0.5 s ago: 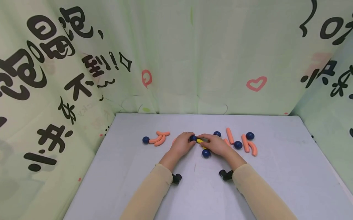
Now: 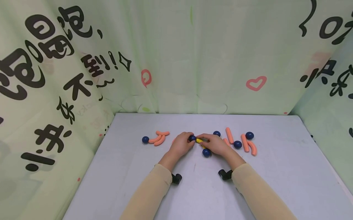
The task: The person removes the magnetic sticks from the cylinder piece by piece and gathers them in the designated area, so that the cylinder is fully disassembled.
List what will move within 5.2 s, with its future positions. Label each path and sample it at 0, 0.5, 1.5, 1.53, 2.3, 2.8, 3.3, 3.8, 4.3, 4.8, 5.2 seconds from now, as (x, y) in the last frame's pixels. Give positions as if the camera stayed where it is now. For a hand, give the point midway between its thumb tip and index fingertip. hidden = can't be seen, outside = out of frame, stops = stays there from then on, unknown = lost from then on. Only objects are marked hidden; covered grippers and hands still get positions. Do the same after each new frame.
dark blue magnetic ball: (192, 139) (191, 139) (188, 137) (187, 137) (179, 135) stops
left hand: (199, 137) (198, 138) (194, 137) (194, 137) (186, 134) (196, 138) (210, 151) stops

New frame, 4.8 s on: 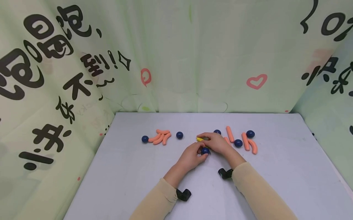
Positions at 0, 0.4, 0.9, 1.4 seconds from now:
yellow magnetic stick: (200, 139) (205, 138) (212, 135) (213, 135)
right hand: (203, 138) (207, 136) (214, 134) (215, 133)

